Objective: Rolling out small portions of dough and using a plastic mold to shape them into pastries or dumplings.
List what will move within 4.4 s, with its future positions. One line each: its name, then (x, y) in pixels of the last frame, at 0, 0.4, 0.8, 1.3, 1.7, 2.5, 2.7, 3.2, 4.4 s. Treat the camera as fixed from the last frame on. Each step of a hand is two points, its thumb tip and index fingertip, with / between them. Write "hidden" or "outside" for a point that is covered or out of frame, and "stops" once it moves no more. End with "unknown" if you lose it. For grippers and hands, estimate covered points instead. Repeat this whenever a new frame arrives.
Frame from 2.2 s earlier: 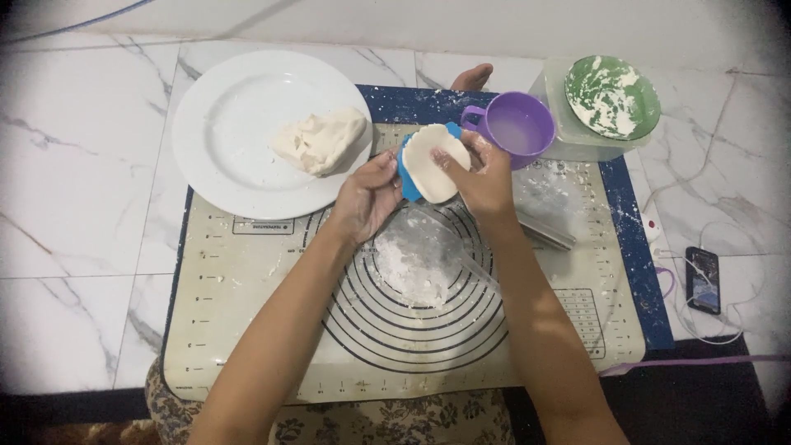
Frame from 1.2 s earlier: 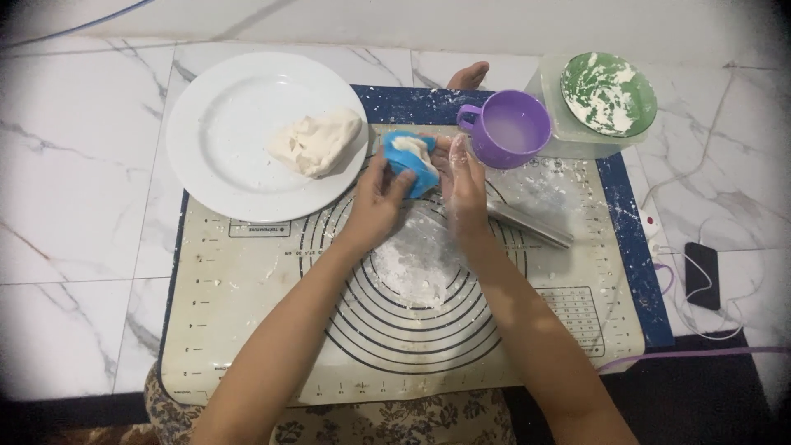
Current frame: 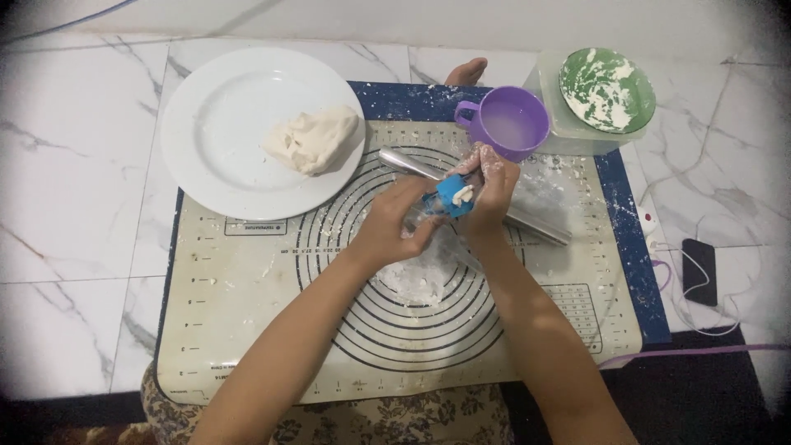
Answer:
blue plastic dumpling mold: (452, 195) (444, 188) (403, 173) (388, 162) (373, 152) (379, 161) (389, 166) (399, 170) (401, 174)
small dumpling dough piece: (462, 194) (453, 185) (428, 174) (393, 158) (384, 149) (380, 162) (391, 166) (410, 165) hidden
left hand: (438, 217)/(442, 188) (440, 205)/(437, 182) (400, 172)/(404, 149) (378, 159)/(393, 144) (370, 144)/(367, 126) (352, 139)/(388, 121) (399, 160)/(409, 133) (375, 166)/(398, 147) (395, 159)/(413, 123)
right hand: (489, 149)/(463, 177) (484, 149)/(451, 165) (409, 160)/(409, 154) (412, 170)/(417, 163) (389, 191)/(405, 182) (409, 172)/(426, 183) (403, 177)/(417, 185) (435, 152)/(438, 186) (408, 166)/(415, 143)

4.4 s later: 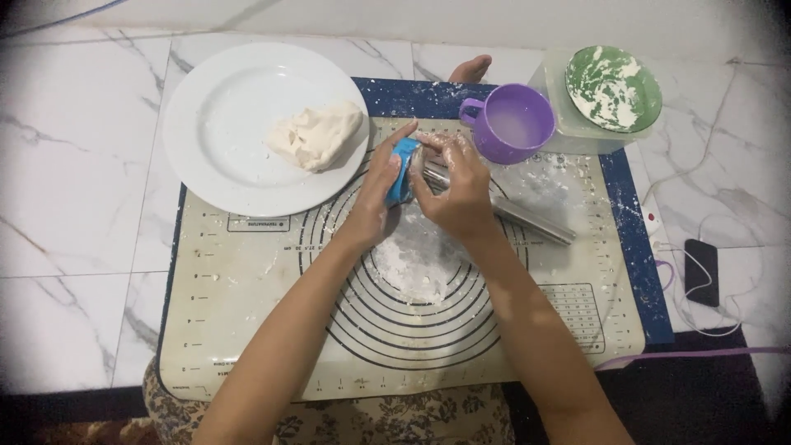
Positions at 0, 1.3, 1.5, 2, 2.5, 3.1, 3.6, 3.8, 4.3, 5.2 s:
blue plastic dumpling mold: (403, 171) (402, 168) (404, 168) (404, 168) (402, 168) (401, 169) (399, 171) (399, 169) (379, 160) (397, 196)
small dumpling dough piece: hidden (419, 158) (425, 158) (430, 158) (428, 161) (430, 163) (436, 164) (438, 162) (445, 150) (416, 145)
left hand: (397, 156)/(416, 119) (402, 162)/(417, 122) (404, 166)/(416, 123) (404, 171)/(415, 125) (402, 174)/(413, 128) (403, 175)/(417, 128) (399, 172)/(416, 129) (399, 172)/(415, 130) (382, 156)/(390, 112) (429, 167)/(423, 145)
right hand: (411, 163)/(418, 140) (412, 164)/(416, 147) (417, 166)/(419, 147) (417, 165)/(421, 141) (403, 171)/(414, 144) (401, 175)/(418, 142) (412, 175)/(421, 154) (414, 176)/(422, 155) (436, 151)/(435, 131) (428, 147)/(435, 136)

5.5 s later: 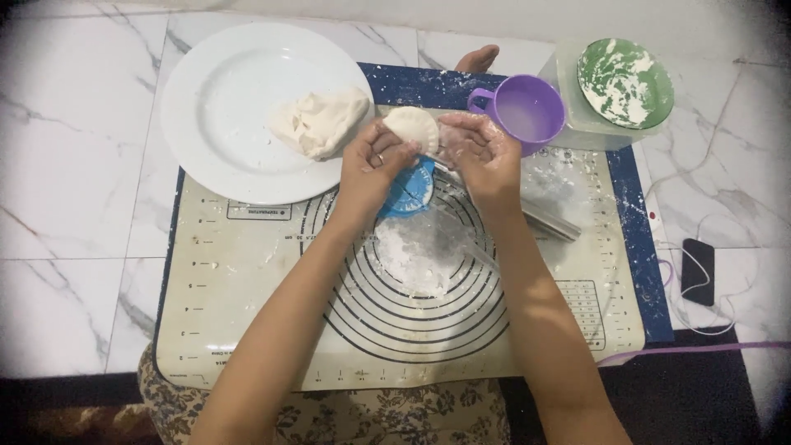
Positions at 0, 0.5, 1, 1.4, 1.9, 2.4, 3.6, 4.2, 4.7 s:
blue plastic dumpling mold: (405, 189) (405, 189) (405, 189) (405, 189) (405, 189) (428, 184) (391, 172) (377, 167) (389, 180)
small dumpling dough piece: (412, 130) (416, 141) (218, 28) (270, 58) stops
clear plastic knife: (478, 253) (478, 253) (478, 253) (478, 253) (478, 253) (478, 253) hidden (430, 148) (413, 163)
left hand: (416, 147)/(406, 125) (422, 147)/(412, 129) (211, 30)/(203, 14) (263, 52)/(252, 46) (371, 103)/(346, 59) (443, 220)/(431, 158) (387, 158)/(377, 154) (358, 142)/(377, 141) (370, 152)/(404, 131)
right hand: (448, 143)/(444, 120) (433, 140)/(430, 123) (450, 136)/(442, 134) (420, 152)/(426, 152) (442, 143)/(451, 140) (470, 199)/(482, 208) (453, 222)/(457, 182) (435, 155)/(436, 166) (422, 169)/(426, 181)

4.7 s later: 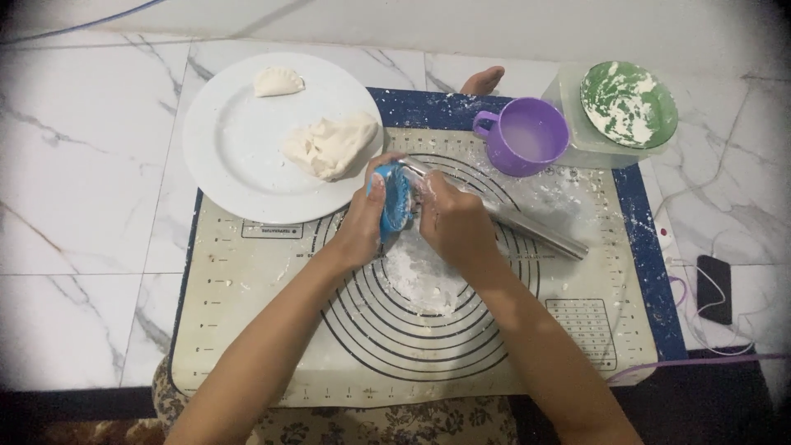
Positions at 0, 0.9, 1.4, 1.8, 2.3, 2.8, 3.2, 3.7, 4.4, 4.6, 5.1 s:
blue plastic dumpling mold: (392, 199) (402, 214) (386, 201) (379, 182) (385, 187) (385, 195) (383, 191) (384, 190) (381, 195) (380, 195) (376, 186)
clear plastic knife: (418, 179) (424, 186) (418, 190) (436, 170) (420, 183) hidden hidden hidden (418, 200) (413, 199) (428, 186)
left hand: (373, 173)/(406, 151) (380, 173)/(426, 174) (391, 172)/(411, 161) (370, 142)/(398, 128) (396, 196)/(410, 143) (397, 204)/(412, 159) (392, 198)/(411, 157) (390, 201)/(416, 155) (389, 201)/(408, 155) (387, 202)/(406, 154) (377, 188)/(395, 148)
right hand: (425, 187)/(429, 198) (427, 187)/(430, 190) (422, 182)/(437, 196) (444, 170)/(458, 188) (422, 178)/(428, 199) (417, 195)/(421, 215) (415, 198)/(422, 218) (416, 197)/(420, 218) (410, 207)/(421, 208) (404, 208)/(414, 198) (415, 182)/(426, 183)

